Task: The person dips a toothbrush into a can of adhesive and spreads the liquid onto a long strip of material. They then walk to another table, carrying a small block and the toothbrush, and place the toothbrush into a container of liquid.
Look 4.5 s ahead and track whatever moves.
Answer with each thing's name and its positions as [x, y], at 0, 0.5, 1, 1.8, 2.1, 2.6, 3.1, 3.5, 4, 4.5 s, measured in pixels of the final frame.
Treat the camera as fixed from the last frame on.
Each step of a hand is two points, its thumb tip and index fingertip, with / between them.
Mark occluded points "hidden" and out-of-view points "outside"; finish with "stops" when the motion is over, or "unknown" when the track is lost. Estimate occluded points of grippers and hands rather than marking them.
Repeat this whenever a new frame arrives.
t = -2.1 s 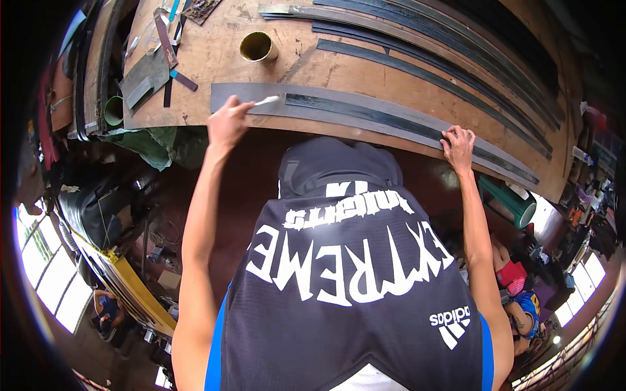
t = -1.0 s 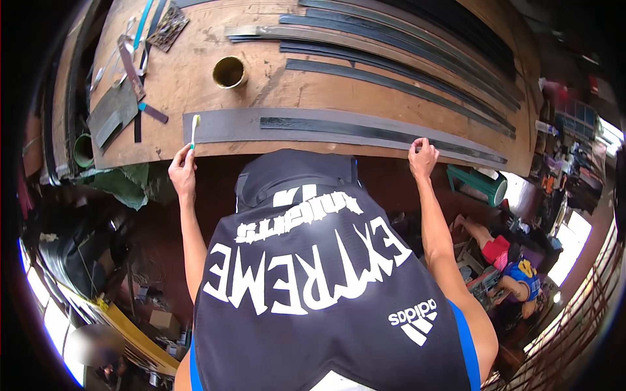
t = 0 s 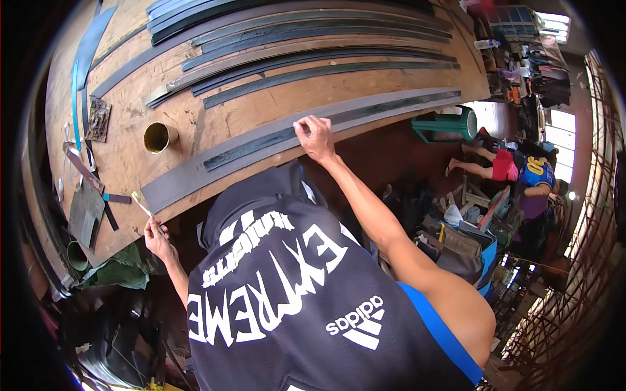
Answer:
white and green toothbrush: [145, 208] [146, 206] [140, 207] [131, 214] [123, 194] [143, 187] [137, 212] [134, 230] [129, 255] [136, 234]
small open adhesive can: [159, 138] [159, 138] [159, 138] [156, 144] [149, 140] [147, 150] [150, 164] [150, 151] [159, 131] [159, 145]
left hand: [151, 219]/[153, 217] [155, 213]/[156, 210] [150, 214]/[148, 210] [140, 239]/[127, 229] [131, 227]/[123, 215] [144, 211]/[146, 206] [141, 211]/[140, 200] [132, 259]/[131, 247] [137, 276]/[135, 268] [143, 258]/[134, 249]
right hand: [296, 125]/[300, 127] [283, 133]/[288, 135] [235, 133]/[233, 125] [161, 152]/[141, 132] [154, 148]/[133, 126] [155, 145]/[131, 135] [156, 150]/[131, 150] [160, 140]/[136, 139] [160, 155]/[156, 121] [160, 152]/[151, 122]

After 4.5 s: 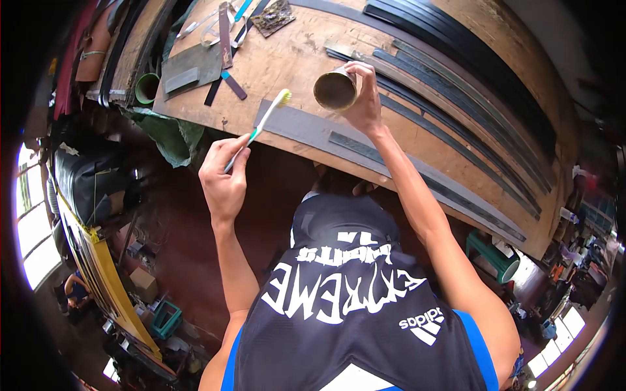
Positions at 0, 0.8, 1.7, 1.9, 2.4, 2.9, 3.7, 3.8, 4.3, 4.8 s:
white and green toothbrush: [260, 127] hidden [235, 131] [236, 135] [304, 114] [482, 221] [529, 233] [529, 234] [525, 236] [521, 234]
small open adhesive can: [335, 90] [347, 81] [330, 75] [316, 82] stops
long narrow dark strip: [438, 188] [438, 188] [438, 188] [438, 188] [438, 188] [438, 188] [438, 188] [438, 188] [456, 193] [454, 193]
left hand: [244, 150]/[247, 135] [314, 112]/[312, 106] [221, 151]/[227, 143] [223, 155]/[228, 147] [292, 123]/[295, 122] [473, 222]/[477, 216] [527, 232]/[528, 229] [528, 233]/[529, 229] [526, 234]/[525, 232] [522, 231]/[521, 230]
right hand: [326, 94]/[348, 69] [343, 77]/[360, 60] [316, 96]/[333, 67] [304, 98]/[320, 70] [385, 142]/[393, 131] [457, 261]/[456, 260] [507, 245]/[503, 245] [510, 239]/[505, 240] [509, 232]/[503, 235] [510, 233]/[504, 235]

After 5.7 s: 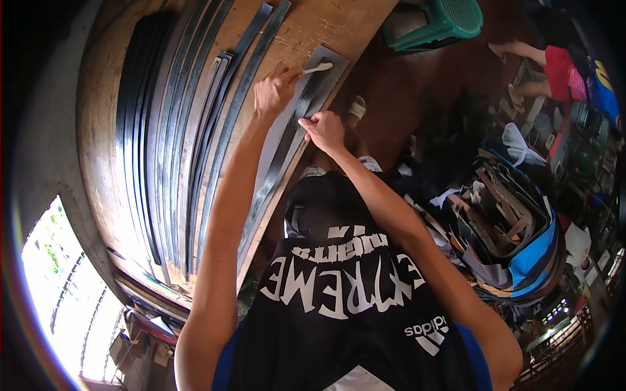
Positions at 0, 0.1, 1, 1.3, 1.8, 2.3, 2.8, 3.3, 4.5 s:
white and green toothbrush: [309, 70] [310, 71] [262, 72] [231, 199] [274, 248] [276, 285] [263, 304] [241, 319] [176, 287]
small open adhesive can: [201, 294] [201, 294] [201, 294] [201, 294] [201, 294] [201, 294] [201, 294] [200, 294] [213, 318]
long narrow dark strip: [279, 156] [276, 159] [273, 151] [263, 182] [248, 209] stops
left hand: [298, 74]/[299, 70] [298, 76]/[301, 72] [257, 92]/[255, 84] [238, 210]/[234, 205] [280, 255]/[276, 251] [281, 289]/[279, 286] [268, 303]/[267, 302] [245, 319]/[244, 316] [178, 287]/[180, 287]
right hand: [300, 121]/[306, 128] [300, 122]/[306, 129] [300, 117]/[304, 125] [302, 110]/[302, 113] [308, 101]/[310, 101] [313, 97]/[315, 99] [217, 249]/[217, 246] [208, 292]/[193, 286] [222, 317]/[214, 311]

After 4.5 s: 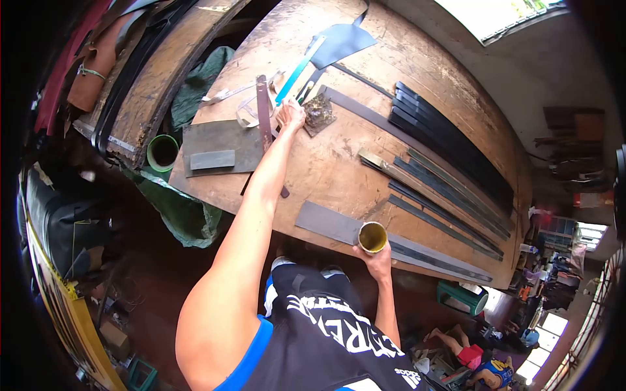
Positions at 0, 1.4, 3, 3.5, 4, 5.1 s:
white and green toothbrush: [299, 98] [170, 339] outside outside outside hidden
glue-crusted square block: [317, 113] [202, 319] outside outside outside hidden
left hand: [302, 106]/[294, 106] [186, 347]/[188, 341] outside outside outside unknown
right hand: [353, 248]/[365, 232] [214, 320]/[205, 306] outside outside outside unknown

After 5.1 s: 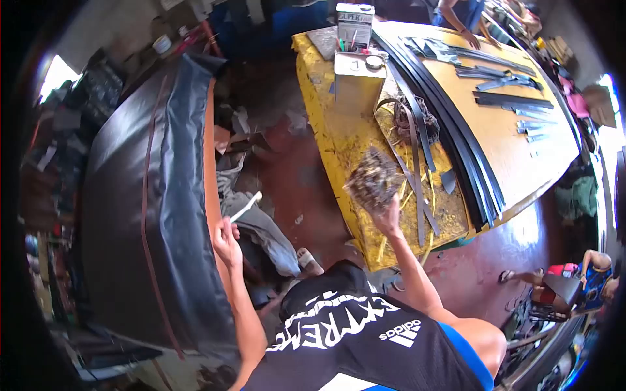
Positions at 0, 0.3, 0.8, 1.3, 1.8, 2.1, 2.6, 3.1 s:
white and green toothbrush: [243, 210] [255, 70] [345, 13] [351, 25] [351, 38] [351, 45] [344, 46] [344, 46]
glue-crusted square block: [375, 181] [418, 138] [409, 62] [389, 54] [384, 53] stops
left hand: [226, 219]/[230, 218] [231, 74]/[237, 72] [342, 8]/[344, 8] [349, 24]/[349, 23] [353, 39]/[354, 38] [349, 42]/[350, 43] [337, 18]/[340, 16] [289, 85]/[290, 85]
right hand: [360, 199]/[371, 182] [398, 154]/[414, 149] [400, 85]/[410, 81] [382, 79]/[389, 74] [377, 76]/[384, 72] [375, 78]/[382, 72] [375, 78]/[381, 70] [416, 129]/[413, 126]

